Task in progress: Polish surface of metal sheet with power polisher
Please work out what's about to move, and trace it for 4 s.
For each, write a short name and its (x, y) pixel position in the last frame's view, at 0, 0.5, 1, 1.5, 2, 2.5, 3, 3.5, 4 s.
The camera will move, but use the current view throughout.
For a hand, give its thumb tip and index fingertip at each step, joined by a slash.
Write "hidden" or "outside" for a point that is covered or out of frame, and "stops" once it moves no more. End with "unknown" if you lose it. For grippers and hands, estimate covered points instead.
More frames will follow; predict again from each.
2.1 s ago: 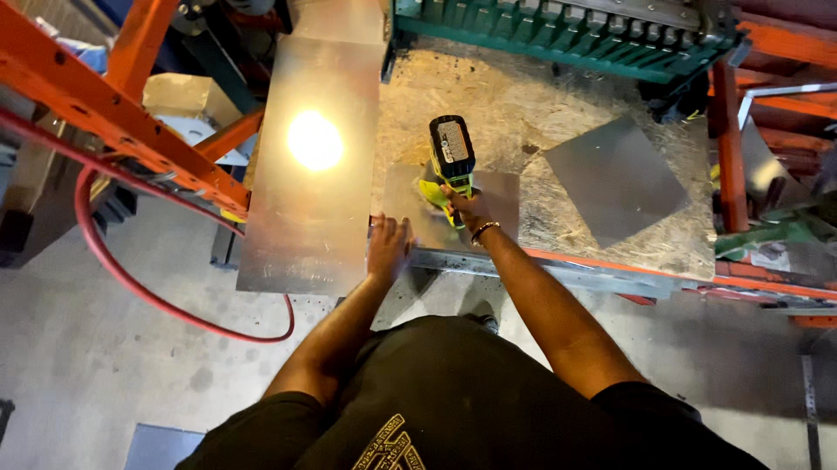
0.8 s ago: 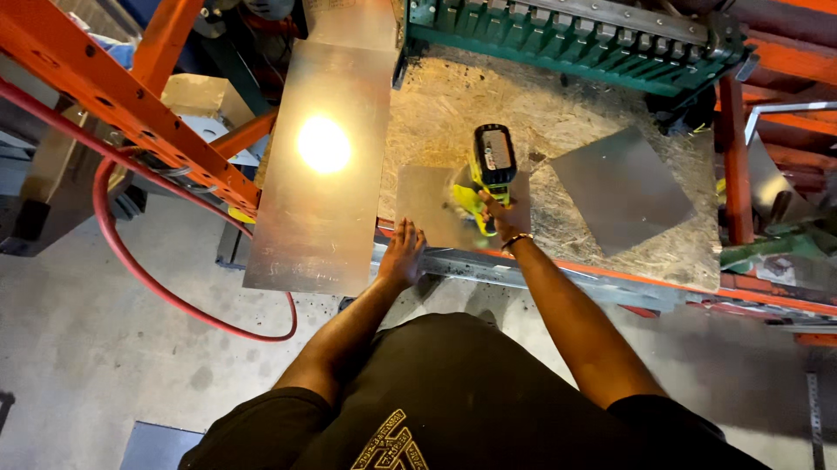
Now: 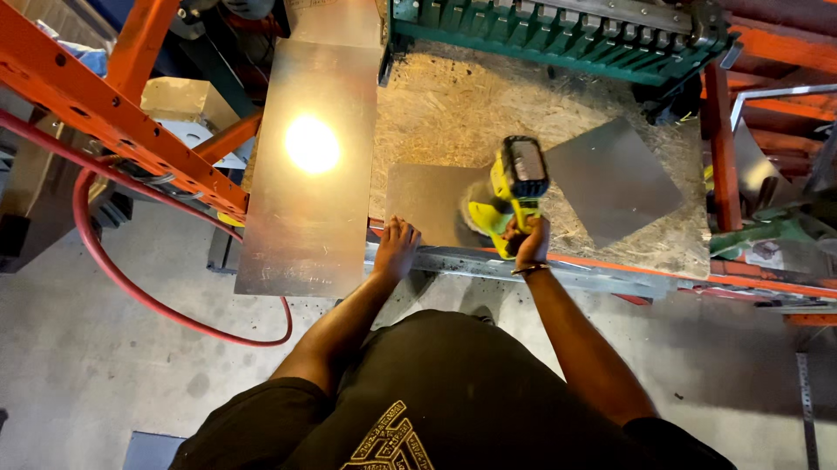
yellow-green cordless power polisher: (511, 198) (583, 203) (595, 207) (570, 221) (551, 222) (512, 204) (491, 209) (489, 209) (486, 219)
small rectangular metal sheet: (450, 206) (452, 198) (431, 173) (425, 197) (433, 197) (432, 206) stops
left hand: (412, 237)/(411, 229) (407, 219)/(415, 212) (382, 158)/(382, 144) (368, 164)/(356, 148) (427, 215)/(413, 188) (429, 221)/(426, 193) stops
right hand: (525, 214)/(511, 222) (616, 227)/(583, 238) (625, 239)/(593, 253) (601, 246)/(574, 264) (582, 248)/(562, 264) (533, 221)/(522, 235) (499, 223)/(488, 237) (499, 227)/(484, 238) (500, 236)/(485, 250)

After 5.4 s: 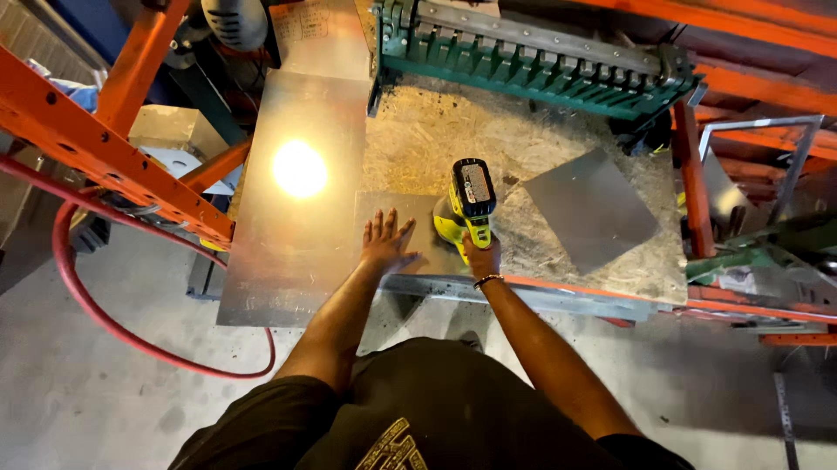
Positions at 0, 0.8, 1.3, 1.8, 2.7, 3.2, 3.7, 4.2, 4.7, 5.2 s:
yellow-green cordless power polisher: (467, 210) (485, 241) (468, 227) (477, 211) (481, 231) (477, 216) (470, 212) (497, 216) (505, 221) (492, 217)
small rectangular metal sheet: (420, 234) (422, 235) (424, 235) (423, 235) (421, 234) (422, 234) (428, 234) (434, 235) (440, 235) (446, 238)
right hand: (462, 233)/(467, 239) (479, 269)/(488, 276) (466, 253)/(474, 260) (470, 236)/(478, 240) (475, 259)/(482, 266) (472, 242)/(479, 248) (465, 238)/(472, 244) (487, 239)/(494, 246) (492, 246)/(500, 254) (481, 241)/(489, 246)

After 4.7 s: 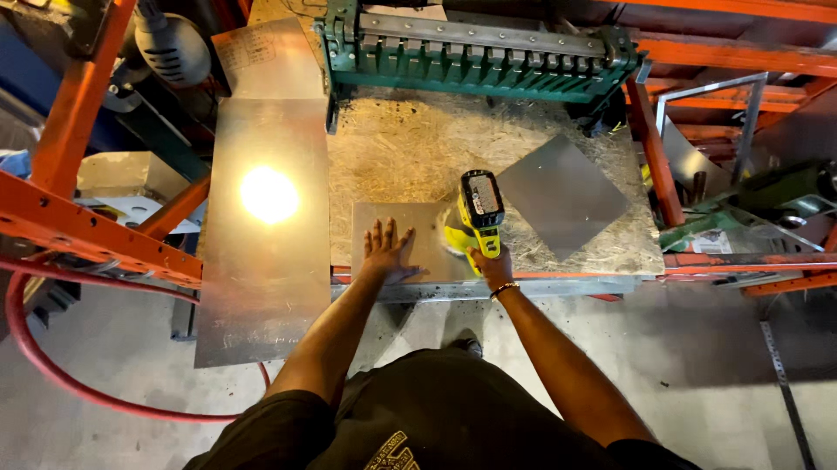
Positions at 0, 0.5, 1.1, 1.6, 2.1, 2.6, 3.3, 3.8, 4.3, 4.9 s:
yellow-green cordless power polisher: (475, 221) (461, 219) (427, 218) (425, 215) (424, 210) (410, 203) (391, 199) (415, 202) (457, 204) (492, 204)
small rectangular metal sheet: (415, 243) (422, 244) (431, 243) (432, 240) (431, 237) (434, 236) (437, 239) (436, 233) stops
left hand: (423, 270)/(412, 227) (412, 269)/(406, 223) (402, 270)/(400, 241) (405, 272)/(396, 255) (411, 304)/(393, 257) (408, 305)/(405, 265) stops
right hand: (466, 247)/(476, 253) (454, 244)/(462, 248) (427, 244)/(435, 252) (419, 242)/(426, 246) (422, 234)/(428, 244) (409, 229)/(418, 238) (393, 227)/(401, 233) (415, 228)/(422, 235) (452, 230)/(459, 234) (478, 227)/(486, 234)

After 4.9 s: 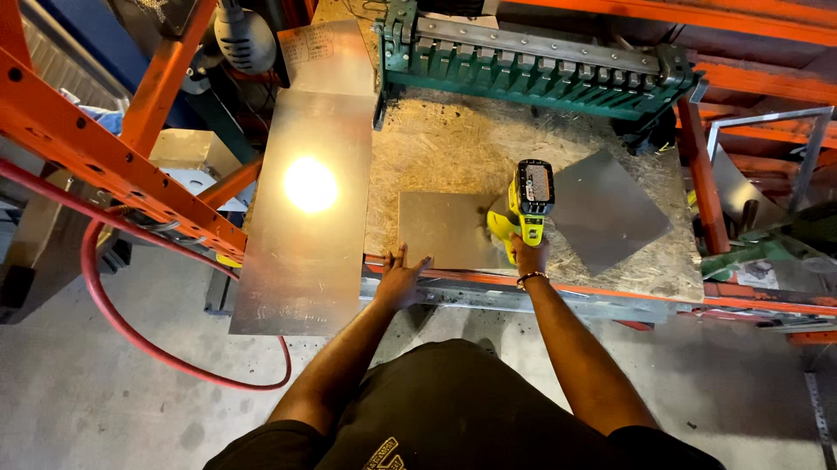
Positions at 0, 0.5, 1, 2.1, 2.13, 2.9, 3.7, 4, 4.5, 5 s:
yellow-green cordless power polisher: (524, 210) (520, 216) (475, 225) (511, 237) (510, 236) (476, 241) (519, 230) (521, 228) (495, 235) (467, 248)
left hand: (425, 298)/(429, 257) (429, 299)/(431, 257) (430, 296)/(431, 256) (426, 296)/(429, 256) (426, 296)/(430, 256) (423, 251)/(434, 233) (437, 256)/(440, 251) (441, 274)/(456, 243) (443, 248)/(451, 228) (433, 251)/(439, 229)
right hand: (508, 231)/(515, 239) (503, 239)/(509, 245) (470, 250)/(475, 248) (501, 262)/(508, 266) (499, 263)/(505, 266) (474, 268)/(479, 264) (503, 255)/(510, 262) (509, 254)/(515, 260) (489, 265)/(495, 267) (464, 279)/(474, 281)

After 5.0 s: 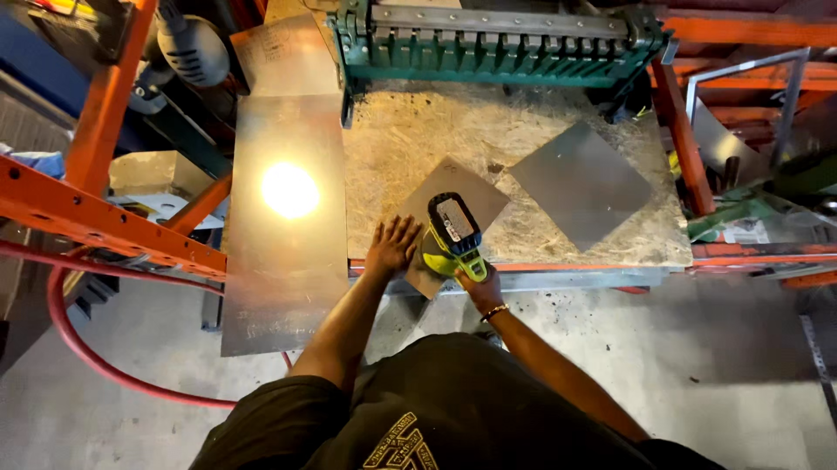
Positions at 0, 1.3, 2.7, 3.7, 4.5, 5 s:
yellow-green cordless power polisher: (451, 239) (443, 247) (459, 194) (456, 238) (452, 187) (450, 203)
small rectangular metal sheet: (441, 227) (429, 218) (421, 216) stops
left hand: (417, 246)/(420, 222) (415, 235)/(412, 215) (422, 262)/(413, 229) (420, 279)/(413, 229) (403, 263)/(412, 231) (402, 267)/(413, 231)
right hand: (452, 271)/(461, 271) (451, 278)/(455, 272) (455, 219)/(460, 224) (456, 268)/(461, 267) (449, 211)/(454, 217) (455, 231)/(462, 232)

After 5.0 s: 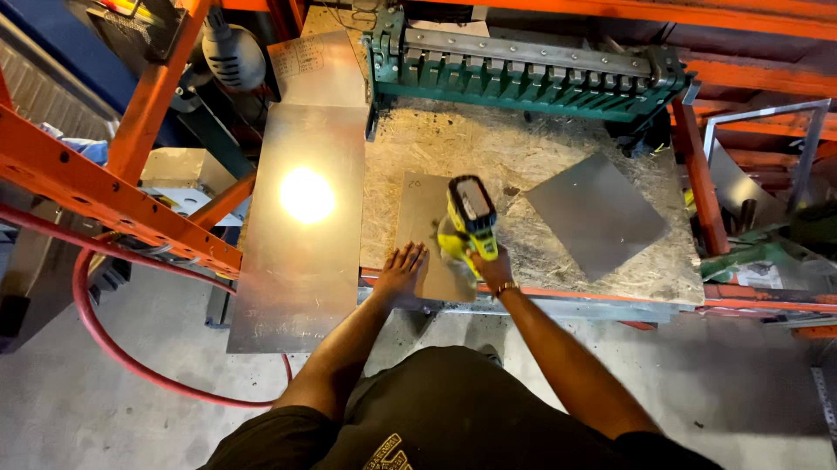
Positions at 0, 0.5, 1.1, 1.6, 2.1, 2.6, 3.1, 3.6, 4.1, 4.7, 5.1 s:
yellow-green cordless power polisher: (467, 225) (473, 260) (465, 239) (470, 211) (477, 205) (460, 235) (468, 255) (457, 232) (451, 204) (480, 209) (479, 228)
left hand: (413, 283)/(428, 248) (426, 305)/(427, 251) (432, 310)/(425, 255) (434, 311)/(426, 256) (431, 313)/(425, 256) (425, 313)/(425, 255) (425, 310)/(424, 256) (430, 311)/(423, 259) (432, 313)/(425, 257) (433, 310)/(426, 257) (432, 291)/(428, 255)
right hand: (469, 252)/(476, 254) (478, 293)/(485, 293) (464, 268)/(471, 268) (467, 236)/(472, 239) (470, 230)/(477, 234) (459, 266)/(468, 269) (466, 287)/(476, 292) (458, 259)/(464, 261) (450, 232)/(458, 233) (473, 236)/(479, 238) (473, 257)/(481, 262)

